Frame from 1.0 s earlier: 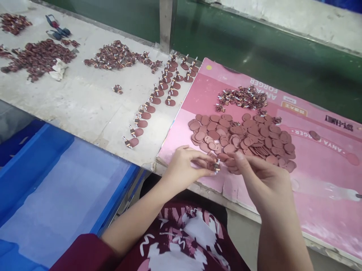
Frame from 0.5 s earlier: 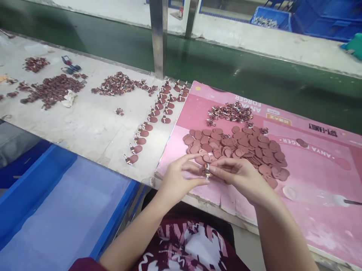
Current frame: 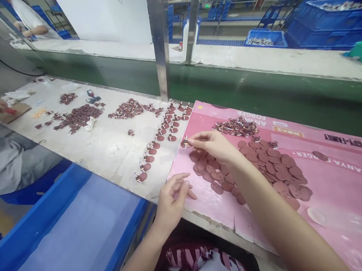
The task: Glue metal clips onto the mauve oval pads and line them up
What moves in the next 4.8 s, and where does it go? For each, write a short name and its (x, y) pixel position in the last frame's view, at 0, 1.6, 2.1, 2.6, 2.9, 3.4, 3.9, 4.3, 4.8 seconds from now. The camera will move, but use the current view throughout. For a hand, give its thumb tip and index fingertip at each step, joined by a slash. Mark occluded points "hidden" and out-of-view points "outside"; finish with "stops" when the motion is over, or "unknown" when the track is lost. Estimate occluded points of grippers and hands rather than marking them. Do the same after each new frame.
mauve oval pad with attached clip: (185, 143) (171, 145) stops
clear glue bottle: (337, 224) (337, 224) outside outside (358, 242) (293, 223) (275, 216) (274, 217) (276, 218)
mauve oval pad: hidden hidden hidden (217, 185) (224, 200) (222, 200) (224, 200) stops
left hand: (188, 181)/(190, 176) (187, 172)/(194, 167) (195, 155)/(203, 153) (214, 184)/(226, 180) (221, 196)/(229, 201) (225, 206)/(230, 199) (228, 208)/(230, 199) stops

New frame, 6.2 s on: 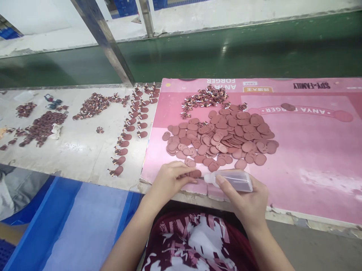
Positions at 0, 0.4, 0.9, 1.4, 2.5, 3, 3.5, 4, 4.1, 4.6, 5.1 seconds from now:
clear glue bottle: (230, 181) (230, 181) (317, 168) (315, 166) stops
small metal clip: hidden hidden hidden hidden (197, 120) (199, 172) (194, 171) (195, 169) stops
left hand: (198, 178)/(200, 171) (199, 179)/(199, 171) (197, 177)/(199, 171) (190, 175)/(201, 168) (193, 178)/(196, 167) (193, 176)/(195, 165) (191, 175)/(196, 166) stops
right hand: (218, 176)/(219, 180) (218, 176)/(219, 181) (290, 169)/(325, 163) (303, 166)/outside (197, 123)/(200, 121) (200, 174)/(199, 172) (192, 173)/(191, 173) (192, 173)/(192, 172) (193, 172)/(192, 172) stops

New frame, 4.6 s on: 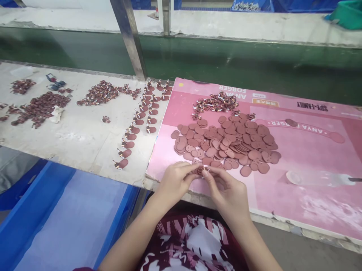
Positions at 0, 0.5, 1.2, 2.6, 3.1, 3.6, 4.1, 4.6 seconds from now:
mauve oval pad: (200, 171) (199, 170) (200, 169) (195, 167) (196, 168) (195, 169) (202, 171) (193, 170)
small metal clip: (204, 169) (204, 168) (204, 167) (198, 164) (198, 164) (197, 163) (198, 170) (189, 169)
left hand: (198, 174)/(205, 166) (200, 174)/(205, 166) (198, 174)/(205, 165) (195, 175)/(201, 162) (198, 174)/(202, 167) (197, 175)/(202, 167) (205, 185)/(198, 168) (193, 184)/(187, 159)
right hand: (204, 173)/(202, 171) (205, 172)/(201, 170) (205, 171)/(202, 171) (198, 168)/(197, 171) (198, 167)/(196, 171) (197, 165)/(194, 171) (203, 164)/(204, 169) (192, 172)/(191, 173)

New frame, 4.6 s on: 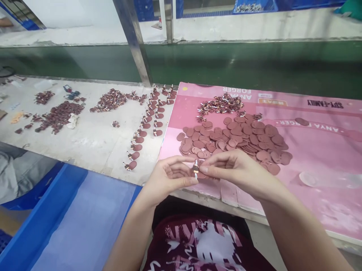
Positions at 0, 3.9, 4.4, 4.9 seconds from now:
clear glue bottle: (330, 181) (357, 179) outside outside
mauve oval pad: (199, 170) (155, 143) stops
small metal clip: (196, 169) (151, 141) stops
mauve oval pad: hidden hidden (211, 165) (206, 172)
left hand: (200, 184)/(194, 160) (187, 131)/(191, 129) (207, 165)/(210, 171) (208, 176)/(212, 168)
right hand: (199, 171)/(198, 173) (310, 175)/(328, 191) (339, 185)/(356, 189) outside/(314, 187)

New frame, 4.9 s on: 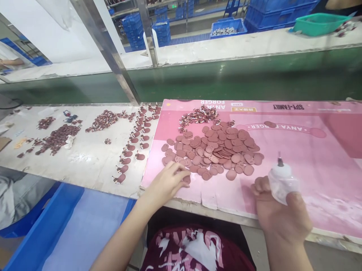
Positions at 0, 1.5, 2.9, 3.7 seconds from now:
clear glue bottle: (284, 185) (222, 184) (220, 184) (225, 186)
right hand: (292, 191)/(270, 185) (212, 179)/(215, 183) (210, 179)/(214, 183) (216, 181)/(219, 185)

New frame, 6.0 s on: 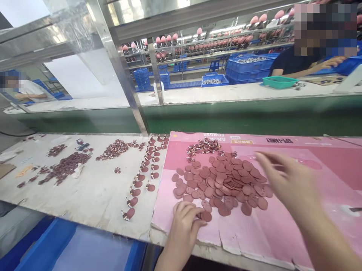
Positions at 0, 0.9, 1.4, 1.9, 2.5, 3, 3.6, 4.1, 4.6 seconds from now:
small metal clip: hidden (215, 167) (213, 212) (205, 211) stops
left hand: (202, 216)/(207, 214) (205, 220)/(205, 210) (208, 220)/(207, 212) (205, 219)/(207, 212) (206, 218)/(208, 215) (203, 217)/(208, 216) (202, 221)/(208, 222) (204, 222)/(208, 222) (209, 225)/(204, 214)
right hand: (253, 158)/(251, 159) (214, 168)/(213, 167) (214, 213)/(211, 215) (207, 213)/(203, 217) (207, 216)/(204, 218) (205, 215)/(203, 218) (203, 215)/(203, 220) (203, 216)/(204, 219) (208, 207)/(209, 209)

